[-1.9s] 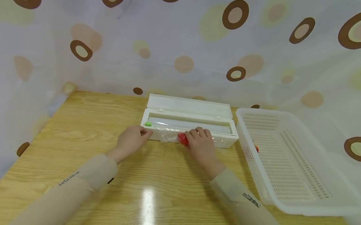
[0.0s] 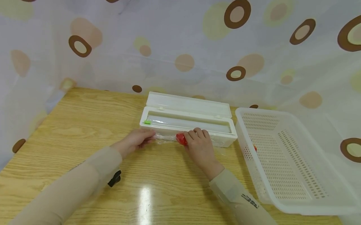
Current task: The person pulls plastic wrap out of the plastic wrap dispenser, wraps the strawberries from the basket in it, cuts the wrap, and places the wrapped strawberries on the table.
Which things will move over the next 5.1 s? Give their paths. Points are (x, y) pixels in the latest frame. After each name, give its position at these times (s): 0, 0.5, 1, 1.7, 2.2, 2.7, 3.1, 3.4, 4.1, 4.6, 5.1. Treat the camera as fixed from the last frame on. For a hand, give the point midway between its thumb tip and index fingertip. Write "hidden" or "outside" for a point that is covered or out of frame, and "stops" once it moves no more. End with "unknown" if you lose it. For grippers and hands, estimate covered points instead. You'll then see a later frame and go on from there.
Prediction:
red strawberry: (182, 139) (180, 139) hidden hidden hidden (176, 145) stops
green slide cutter: (147, 122) (147, 122) (147, 122) (147, 122) (148, 122) (160, 124) (165, 124) (176, 126) (197, 129) (210, 130) hidden
sheet of clear plastic wrap: (172, 137) (172, 137) (166, 135) (196, 138) (194, 138) (169, 138) (171, 138) (178, 138) (182, 138) stops
left hand: (161, 133) (155, 129) (152, 128) (154, 129) stops
right hand: (189, 137) (188, 137) (174, 129) (154, 123) (156, 124) (165, 125) (172, 126) (183, 128) (208, 129) (221, 131) (226, 132)

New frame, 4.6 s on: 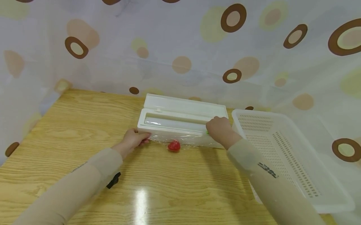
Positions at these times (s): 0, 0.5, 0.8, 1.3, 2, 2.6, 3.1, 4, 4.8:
red strawberry: (174, 146) (174, 146) (174, 146) (174, 146) (174, 146) (174, 146) (174, 151) (175, 145) (178, 136)
green slide cutter: (208, 132) hidden hidden hidden hidden (230, 135) stops
sheet of clear plastic wrap: (180, 139) (180, 140) (180, 140) (180, 140) (179, 140) (174, 148) (175, 149) (175, 144) (180, 137)
left hand: (153, 132) (152, 132) (151, 131) (151, 131) (152, 133) (156, 143) (164, 150) (175, 141) (180, 128)
right hand: (218, 132) (223, 133) (227, 133) (234, 137) (214, 138) (207, 149) unknown

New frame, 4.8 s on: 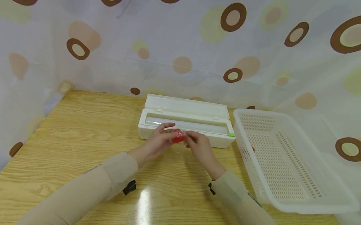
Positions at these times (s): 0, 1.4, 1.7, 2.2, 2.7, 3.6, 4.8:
red strawberry: (178, 136) (179, 135) (180, 141) (179, 141) (179, 142) (158, 127) (121, 124)
sheet of clear plastic wrap: (180, 137) (180, 140) (180, 141) (179, 141) (179, 141) (160, 127) (121, 125)
left hand: (181, 128) (182, 131) (183, 135) (183, 137) (183, 136) (162, 122) (128, 109)
right hand: (188, 134) (184, 150) (189, 139) (186, 135) (185, 135) (184, 128) (200, 129)

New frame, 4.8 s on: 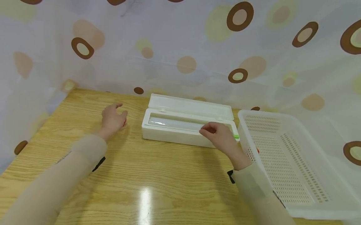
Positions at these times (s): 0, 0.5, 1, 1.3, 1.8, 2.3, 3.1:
sheet of clear plastic wrap: hidden (191, 127) (191, 127) (190, 125) (191, 123) (191, 121) (192, 117)
left hand: (132, 109) (164, 122) (162, 122) (163, 120) (163, 116) (162, 112) (162, 104)
right hand: (204, 130) (231, 131) (231, 135) (230, 133) (231, 126) (233, 126) (239, 120)

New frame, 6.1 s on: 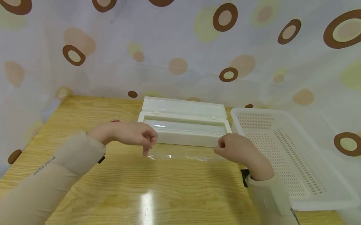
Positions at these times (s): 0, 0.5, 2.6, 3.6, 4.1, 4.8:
sheet of clear plastic wrap: (185, 146) (187, 150) (185, 166) stops
left hand: (155, 144) (152, 152) (149, 187) stops
right hand: (225, 148) (237, 155) (228, 196) (256, 137) unknown

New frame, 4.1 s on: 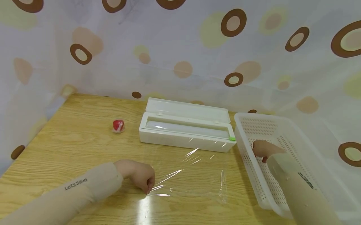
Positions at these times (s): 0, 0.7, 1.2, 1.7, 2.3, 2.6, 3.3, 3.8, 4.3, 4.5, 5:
red and yellow fruit with stem: (256, 154) (259, 156) (264, 146) (262, 138) (235, 131) (217, 136) (187, 159) (180, 168) stops

